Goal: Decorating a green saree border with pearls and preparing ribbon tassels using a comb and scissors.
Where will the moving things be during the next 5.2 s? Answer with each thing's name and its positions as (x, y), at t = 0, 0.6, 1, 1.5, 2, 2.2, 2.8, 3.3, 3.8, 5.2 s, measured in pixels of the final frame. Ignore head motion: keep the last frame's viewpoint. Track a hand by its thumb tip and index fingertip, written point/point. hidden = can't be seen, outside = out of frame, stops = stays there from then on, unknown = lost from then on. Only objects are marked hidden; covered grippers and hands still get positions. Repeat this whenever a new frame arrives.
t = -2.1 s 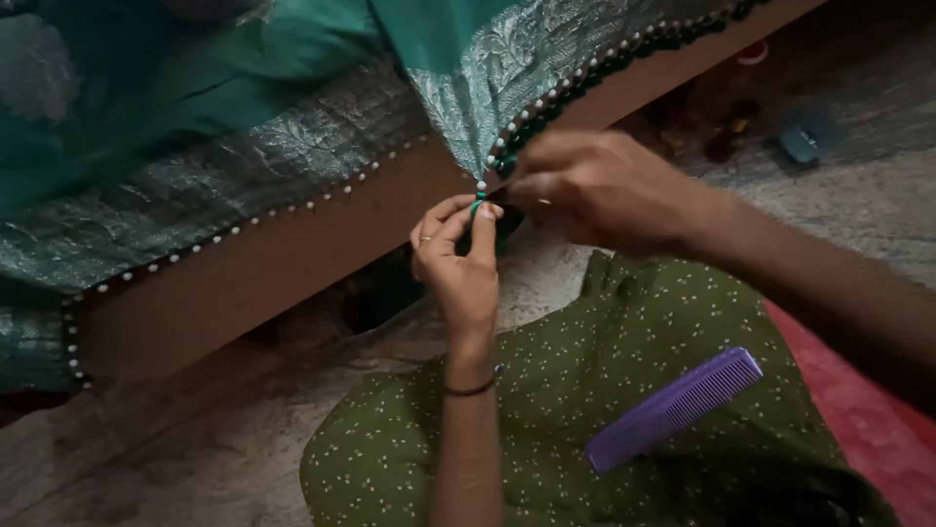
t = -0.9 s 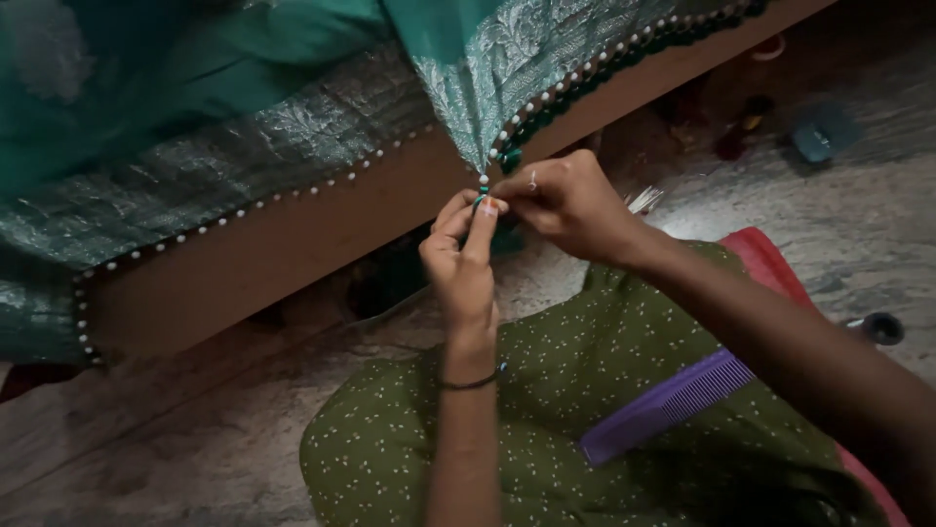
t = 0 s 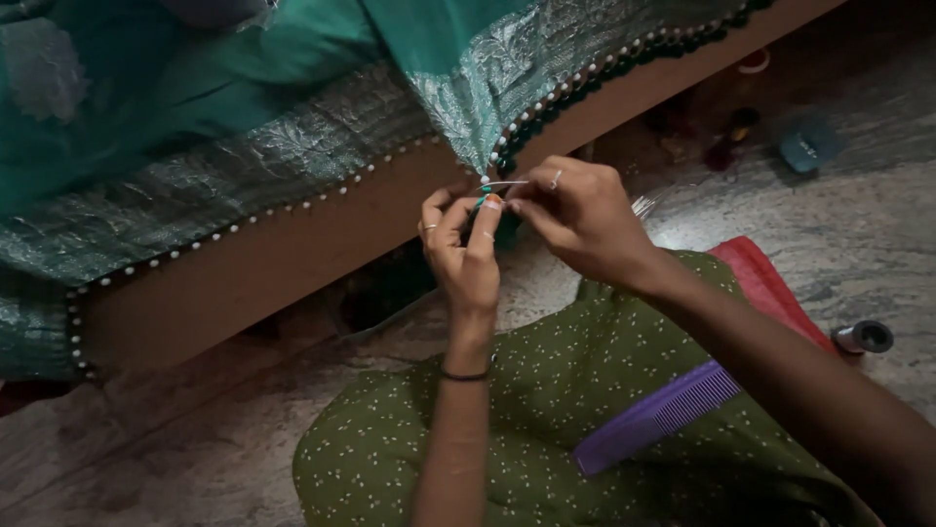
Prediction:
green saree with silver pearl-trimmed border: (310, 111) (318, 115) (318, 116) (311, 104) (321, 110) (327, 113) (313, 116) (313, 111) (301, 121) (290, 112)
green silk thread bundle: (487, 205) (496, 211) (507, 226) (493, 222) (498, 222) (495, 223) (490, 224) (501, 216) (492, 219) (480, 217)
thin metallic tying thread: (505, 183) (493, 195) hidden hidden hidden (482, 207) (475, 200) (480, 188) (475, 188) hidden
left hand: (492, 205)/(492, 204) (500, 204)/(482, 198) (490, 205)/(491, 179) (483, 193)/(489, 190) (481, 202)/(475, 192) (474, 193)/(473, 193) (454, 196)/(454, 206) (466, 202)/(470, 204) (457, 200)/(460, 206) (454, 188)/(457, 180)
right hand: (516, 201)/(514, 186) (503, 183)/(498, 185) (506, 181)/(499, 184) (505, 202)/(504, 197) (502, 199)/(490, 186) (495, 207)/(492, 182) (508, 196)/(504, 197) (513, 182)/(509, 184) (502, 178)/(501, 176) (480, 174)/(476, 156)

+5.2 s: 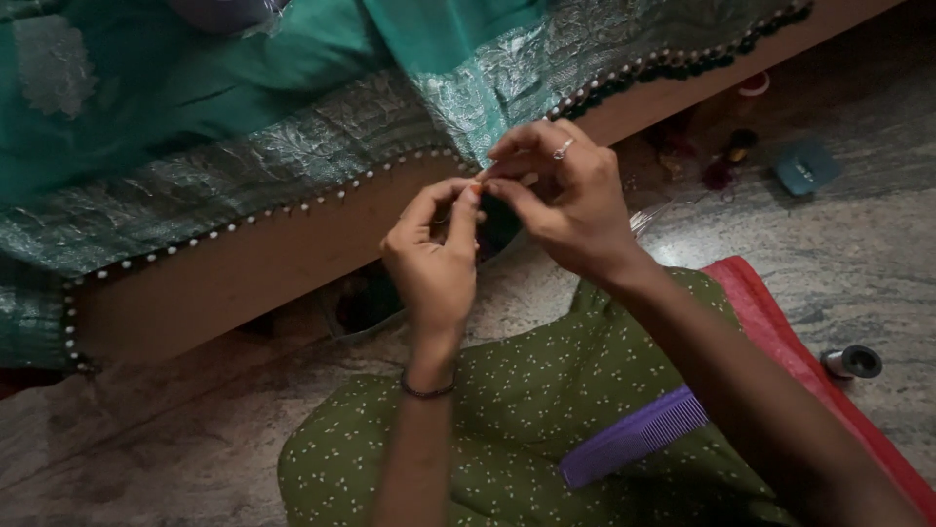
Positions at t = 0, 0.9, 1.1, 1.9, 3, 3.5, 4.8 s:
green saree with silver pearl-trimmed border: (310, 108) (329, 114) (328, 109) (340, 119) (331, 111) (340, 111) (322, 96)
green silk thread bundle: (496, 222) (502, 230) (500, 211) (506, 219) (513, 213) (506, 195) (485, 232)
thin metallic tying thread: hidden (469, 199) (489, 177) hidden (492, 188) (481, 178) (472, 197)
left hand: (470, 192)/(473, 184) (469, 192)/(472, 190) (468, 181)/(469, 192) (482, 150)/(493, 185) (480, 208)/(484, 206) (464, 183)/(471, 189) (455, 206)/(460, 206)
right hand: (499, 178)/(495, 161) (495, 197)/(492, 189) (507, 175)/(510, 177) (511, 161)/(511, 161) (610, 387)/(603, 380) outside (650, 337)/(661, 346)

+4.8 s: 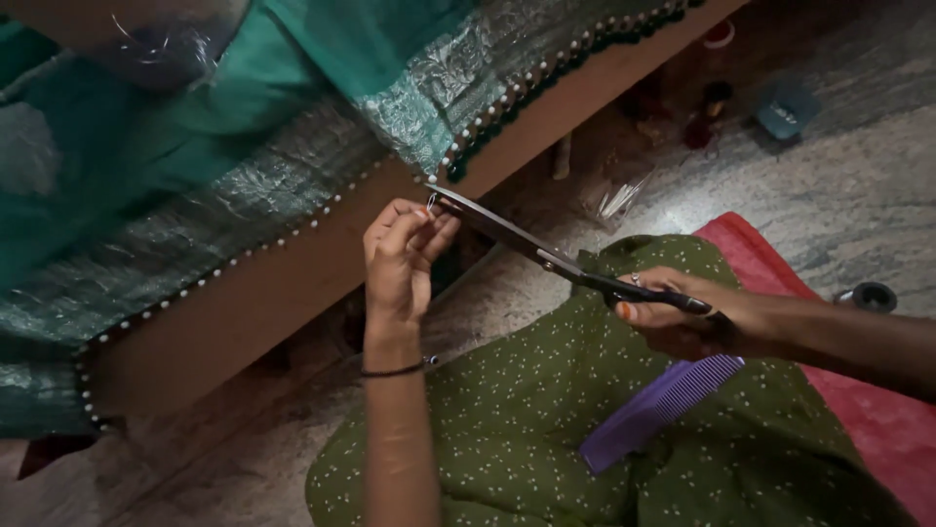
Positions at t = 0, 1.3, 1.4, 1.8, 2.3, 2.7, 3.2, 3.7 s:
black-handled scissors: (563, 266) (642, 206) (637, 207) (635, 205) (616, 200) (579, 188) (549, 190) (547, 200)
green silk thread bundle: (450, 234) (482, 207) (479, 209) (481, 222) (468, 243) stops
left hand: (416, 214)/(422, 213) (458, 183)/(462, 177) (455, 184)/(464, 181) (461, 192)/(478, 189) (453, 219)/(471, 213) (454, 225)/(474, 221) (457, 229)/(461, 257) (459, 234)/(476, 229)
right hand: (625, 311)/(641, 318) (688, 264)/(703, 280) (683, 262)/(697, 277) (690, 261)/(712, 254) (693, 265)/(711, 205) (652, 257)/(636, 159) (609, 261)/(638, 190) (615, 262)/(609, 181)

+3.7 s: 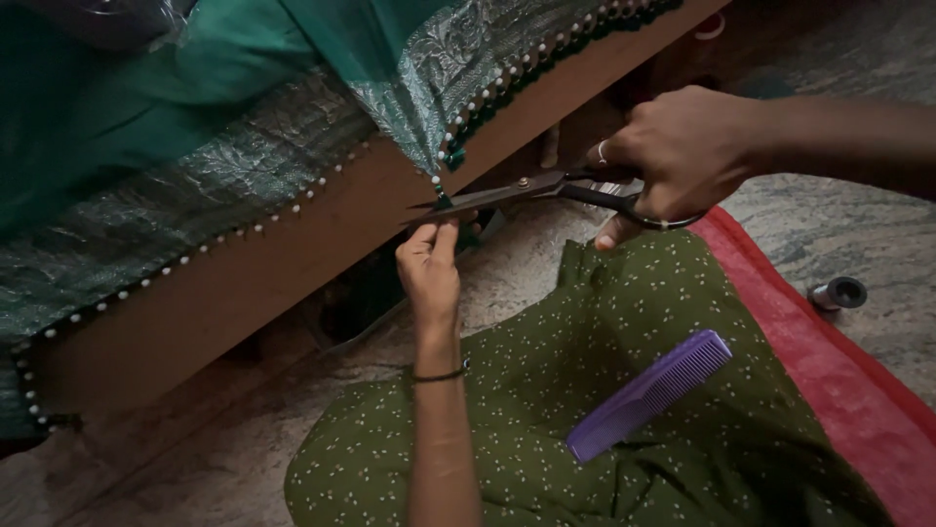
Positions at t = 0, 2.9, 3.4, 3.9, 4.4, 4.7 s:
green saree with silver pearl-trimmed border: (249, 117) (244, 146) (239, 134) (243, 131) (244, 132) (252, 136)
black-handled scissors: (544, 184) (701, 522) stops
left hand: (450, 219)/(468, 214) (368, 182)/(381, 173) (387, 183)/(388, 183) (385, 181)/(385, 181) (368, 179)/(374, 175) (365, 193)/(384, 172)

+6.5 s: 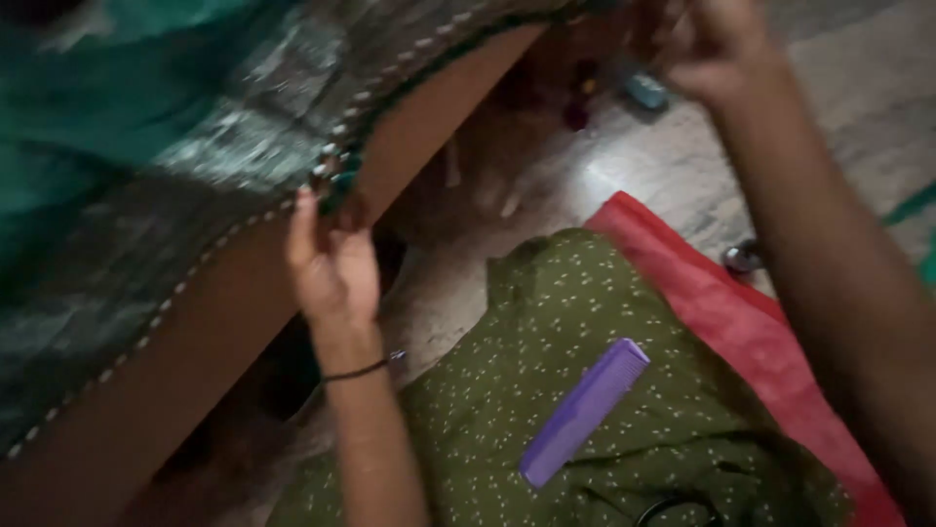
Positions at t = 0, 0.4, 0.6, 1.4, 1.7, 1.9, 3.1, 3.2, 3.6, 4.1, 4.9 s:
green saree with silver pearl-trimmed border: (175, 146) (178, 178) (168, 187) (157, 185) (187, 158) outside stops
long green silk thread bundle: (892, 232) (892, 232) (892, 232) (892, 232) (892, 232) (892, 232) (892, 232) (892, 232) (898, 238) (861, 245) (686, 312)
long green silk thread bundle: hidden hidden hidden hidden hidden outside outside outside outside (918, 285) (783, 265)
left hand: (301, 197)/(318, 179) (354, 206)/(368, 192) (351, 205)/(359, 191) (299, 213)/(335, 189) (327, 209)/(340, 184) (284, 221)/(291, 215) (441, 342)/(438, 334) (448, 342)/(446, 333) (458, 352)/(462, 341) (532, 376)/(539, 348) (631, 332)/(641, 349)
right hand: (651, 0)/(655, 11) (689, 212)/(683, 212) (680, 274)/(676, 275) (682, 306)/(678, 304) (684, 315)/(683, 309) (690, 336)/(691, 331) (819, 289)/(863, 278) (822, 290)/(862, 281) (841, 295)/(845, 289) (784, 277)/(787, 270) (769, 287)/(751, 269)

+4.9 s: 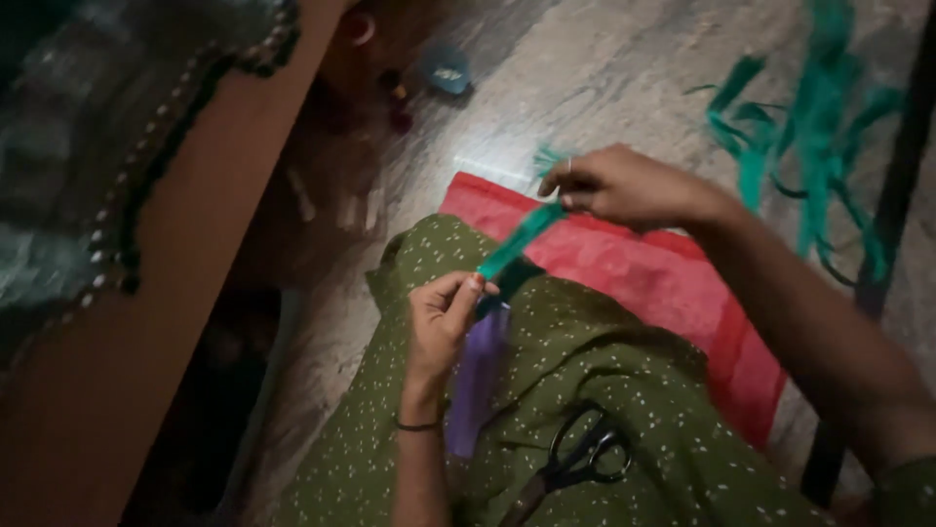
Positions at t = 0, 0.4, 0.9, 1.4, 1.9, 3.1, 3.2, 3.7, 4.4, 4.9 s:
long green silk thread bundle: (515, 246) (442, 335) outside outside outside outside outside outside outside outside
left hand: (478, 280)/(494, 291) (439, 330)/(454, 340) outside outside (330, 517)/(289, 521) (395, 460)/(388, 461) (390, 461)/(385, 457) (365, 469)/(366, 460) (350, 454)/(352, 444) (351, 456)/(357, 446)
right hand: (563, 201)/(550, 192) (478, 322)/(460, 310) (418, 358)/(416, 361) (396, 363)/(394, 364) (392, 422)/(392, 421) (426, 409)/(419, 409) (454, 390)/(447, 385) (461, 394)/(455, 388) (371, 415)/(335, 403) (376, 407)/(369, 400)

